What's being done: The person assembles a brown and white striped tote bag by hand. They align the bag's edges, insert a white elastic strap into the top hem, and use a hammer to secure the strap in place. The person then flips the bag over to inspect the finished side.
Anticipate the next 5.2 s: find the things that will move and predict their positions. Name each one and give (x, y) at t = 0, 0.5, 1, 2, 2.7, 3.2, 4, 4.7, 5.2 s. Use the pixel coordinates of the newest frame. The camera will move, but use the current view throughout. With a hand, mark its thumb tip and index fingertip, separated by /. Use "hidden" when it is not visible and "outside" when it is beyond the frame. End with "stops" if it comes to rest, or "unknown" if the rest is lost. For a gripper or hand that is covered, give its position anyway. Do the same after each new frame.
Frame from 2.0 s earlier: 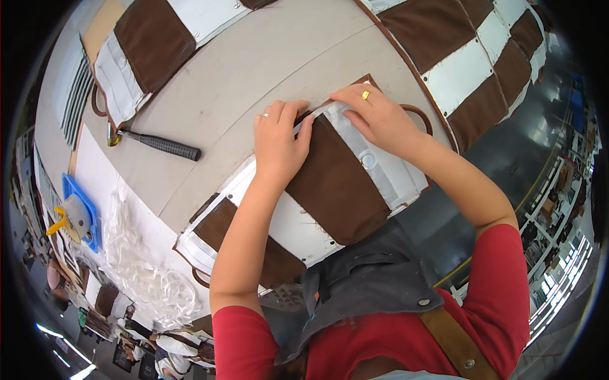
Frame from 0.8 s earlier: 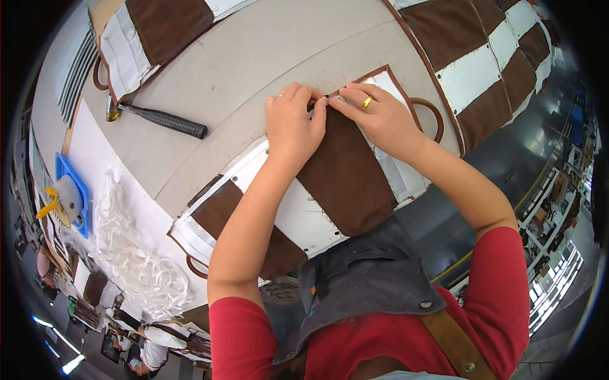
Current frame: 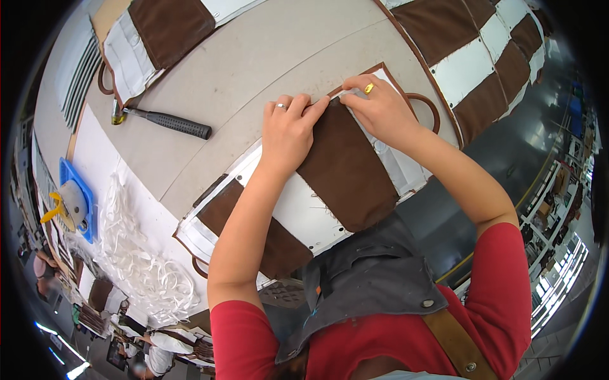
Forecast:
left hand: (305, 114)/(320, 98) (297, 123)/(303, 110) (292, 129)/(313, 110) (301, 118)/(297, 111) (299, 115)/(299, 107) (303, 109)/(301, 107) (295, 128)/(312, 107) (282, 128)/(283, 116) (280, 137)/(294, 119)
right hand: (354, 104)/(341, 97) (347, 121)/(323, 108) (347, 117)/(324, 100) (345, 117)/(324, 106) (346, 116)/(316, 103) (345, 123)/(318, 106) (345, 116)/(325, 98) (334, 127)/(305, 115) (332, 127)/(306, 108)

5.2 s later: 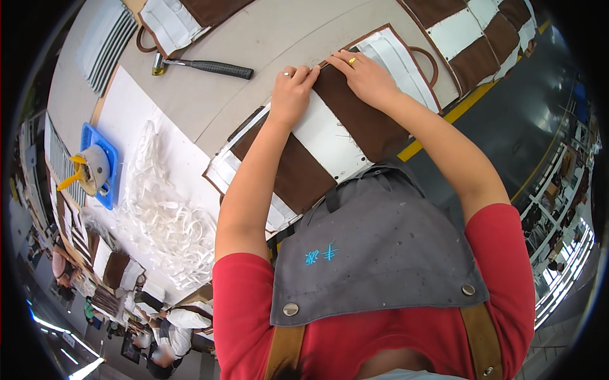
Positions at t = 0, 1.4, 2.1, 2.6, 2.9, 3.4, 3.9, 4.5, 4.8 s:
left hand: (306, 83)/(318, 68) (298, 80)/(300, 76) (293, 92)/(304, 79) (293, 92)/(307, 76) (294, 87)/(294, 78) (282, 90)/(280, 90) (275, 105)/(286, 91) (268, 109)/(272, 101) (261, 114)/(259, 106)
right hand: (349, 74)/(327, 59) (325, 74)/(309, 69) (328, 70)/(317, 63) (361, 60)/(345, 48) (334, 82)/(315, 73) (322, 91)/(295, 86) (319, 87)/(299, 79) (300, 96)/(280, 93) (287, 101)/(274, 96)

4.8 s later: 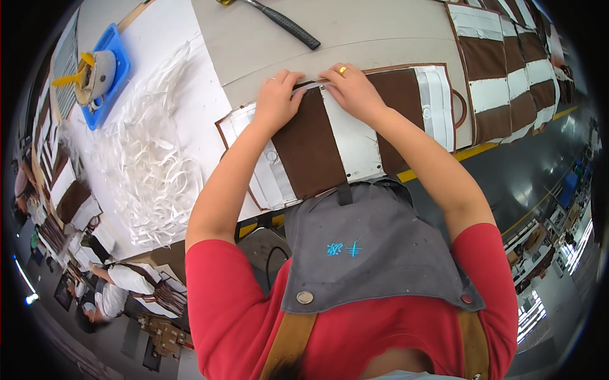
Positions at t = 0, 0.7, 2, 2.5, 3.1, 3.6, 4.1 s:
left hand: (302, 88)/(304, 80) (296, 91)/(307, 86) (280, 92)/(287, 85) (272, 97)/(283, 87) (262, 102)/(274, 94) (244, 106)/(241, 100) (234, 112)/(234, 103)
right hand: (332, 87)/(323, 77) (324, 88)/(317, 84) (316, 90)/(304, 81) (306, 96)/(290, 86) (313, 99)/(288, 89) (272, 99)/(264, 89) (259, 101)/(253, 96)

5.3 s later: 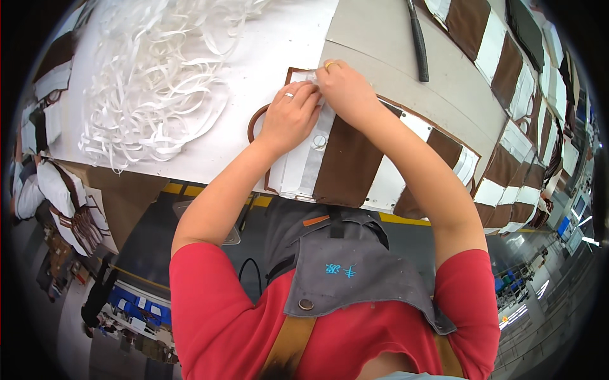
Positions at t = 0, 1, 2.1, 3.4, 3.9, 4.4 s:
left hand: (316, 107)/(319, 93) (324, 113)/(339, 97) (319, 112)/(333, 96) (298, 115)/(301, 94) (306, 113)/(314, 88) (301, 117)/(309, 91)
right hand: (329, 84)/(326, 79) (354, 92)/(355, 88) (344, 85)/(345, 74) (337, 93)/(338, 89) (336, 92)/(335, 83) (356, 117)/(344, 97)

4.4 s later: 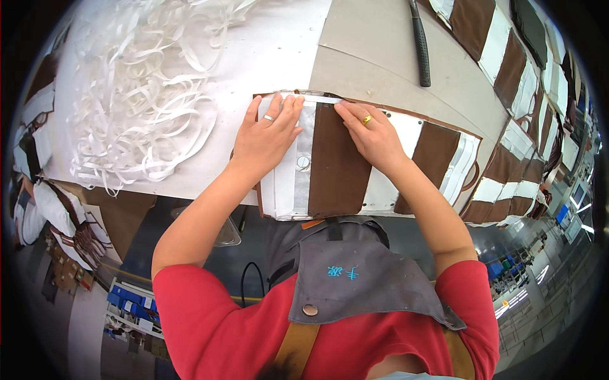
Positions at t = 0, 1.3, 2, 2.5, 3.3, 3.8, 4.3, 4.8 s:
left hand: (294, 126)/(300, 99) (305, 95)/(311, 95) (295, 93)/(294, 89) (284, 101)/(299, 94) (279, 95)/(284, 90) (271, 102)/(281, 94) (277, 128)/(275, 109) (273, 126)/(268, 108)
right hand: (351, 123)/(339, 104) (335, 100)/(327, 97) (327, 110)/(313, 101) (329, 108)/(318, 96) (313, 102)/(299, 91) (311, 103)/(302, 95) (301, 101)/(280, 92) (302, 101)/(274, 93)

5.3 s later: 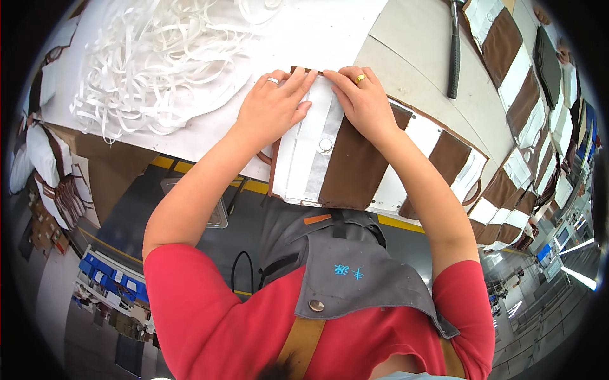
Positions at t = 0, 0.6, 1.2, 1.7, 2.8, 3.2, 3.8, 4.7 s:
left hand: (303, 102)/(314, 71) (308, 105)/(312, 75) (315, 107)/(317, 77) (318, 105)/(326, 76) (324, 109)/(345, 84) (323, 103)/(346, 83) (342, 112)/(361, 93) (346, 114)/(361, 93)
right hand: (338, 87)/(329, 72) (336, 96)/(324, 77) (345, 93)/(336, 75) (362, 96)/(360, 81) (371, 100)/(365, 85) (373, 106)/(359, 92) (389, 102)/(387, 93) (379, 92)/(378, 86)

